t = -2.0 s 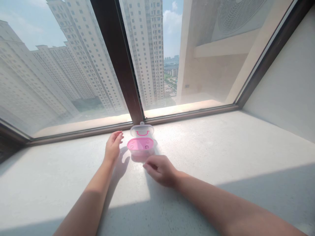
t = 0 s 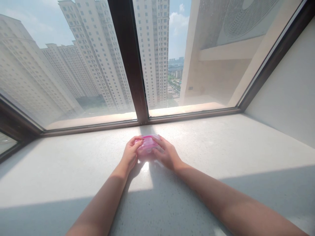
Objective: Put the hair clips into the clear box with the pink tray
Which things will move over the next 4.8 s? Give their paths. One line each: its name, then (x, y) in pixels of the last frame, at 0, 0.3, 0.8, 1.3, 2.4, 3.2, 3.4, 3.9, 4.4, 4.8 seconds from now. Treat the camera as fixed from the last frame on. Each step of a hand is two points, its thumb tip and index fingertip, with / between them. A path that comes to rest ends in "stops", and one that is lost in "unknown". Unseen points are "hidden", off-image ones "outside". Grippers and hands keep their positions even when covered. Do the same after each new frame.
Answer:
clear plastic box with pink handle: (147, 148) (150, 153) (150, 153) (150, 152) (151, 149) (154, 146) (166, 134) (192, 128) stops
pink oval tray: (147, 145) (150, 149) (150, 150) (149, 150) (150, 147) (153, 143) (166, 132) (193, 126) (190, 124) (190, 124)
left hand: (143, 141)/(143, 141) (147, 146)/(146, 145) (148, 146)/(149, 145) (148, 147)/(148, 146) (146, 145)/(146, 139) (135, 137)/(139, 136) (134, 137)/(137, 137) (136, 139)/(136, 139) (138, 140)/(140, 144) (149, 146)/(142, 156)
right hand: (154, 149)/(152, 138) (156, 147)/(155, 144) (151, 159)/(148, 142) (151, 159)/(147, 143) (156, 156)/(154, 135) (161, 154)/(158, 136) (170, 143)/(173, 128) (189, 134)/(201, 125) (180, 134)/(183, 127) (158, 145)/(164, 155)

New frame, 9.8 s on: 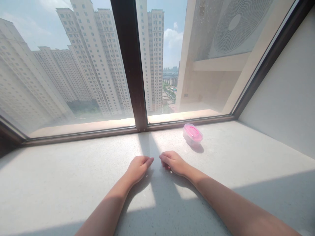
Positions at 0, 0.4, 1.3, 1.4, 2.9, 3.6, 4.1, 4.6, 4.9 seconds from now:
clear plastic box with pink handle: (192, 134) (192, 134) (192, 134) (192, 134) (192, 134) (155, 162) (156, 164) stops
pink oval tray: (193, 132) (193, 132) (193, 132) (193, 132) (192, 131) (155, 159) stops
left hand: (153, 158)/(146, 169) (153, 158)/(146, 168) (153, 158)/(146, 168) (153, 159)/(146, 169) (154, 158)/(146, 169) (144, 149)/(149, 146) (147, 150)/(151, 155) (146, 151)/(151, 156) (144, 150)/(152, 156)
right hand: (160, 156)/(164, 167) (160, 156)/(164, 167) (160, 156)/(164, 167) (160, 156)/(164, 167) (188, 137)/(190, 128) (160, 170)/(152, 154) (158, 169)/(151, 163) (160, 169)/(153, 166) (160, 165)/(154, 161)

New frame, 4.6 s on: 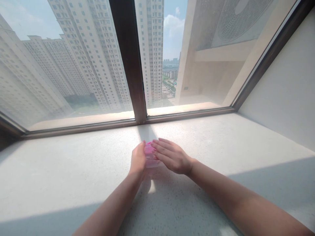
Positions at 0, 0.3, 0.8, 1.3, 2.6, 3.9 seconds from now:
clear plastic box with pink handle: (155, 155) (155, 153) (161, 158) (156, 153) (154, 156) (102, 144)
pink oval tray: (155, 150) (155, 151) (161, 156) (156, 152) (155, 142) (165, 134)
left hand: (145, 142)/(151, 147) (143, 141)/(151, 146) (150, 146)/(154, 148) (141, 142)/(146, 137) (134, 140)/(145, 140) (103, 142)/(102, 137)
right hand: (159, 158)/(152, 155) (159, 154)/(153, 151) (166, 131)/(162, 130) (167, 130)/(165, 127) (167, 137)/(167, 139) (175, 131)/(176, 131)

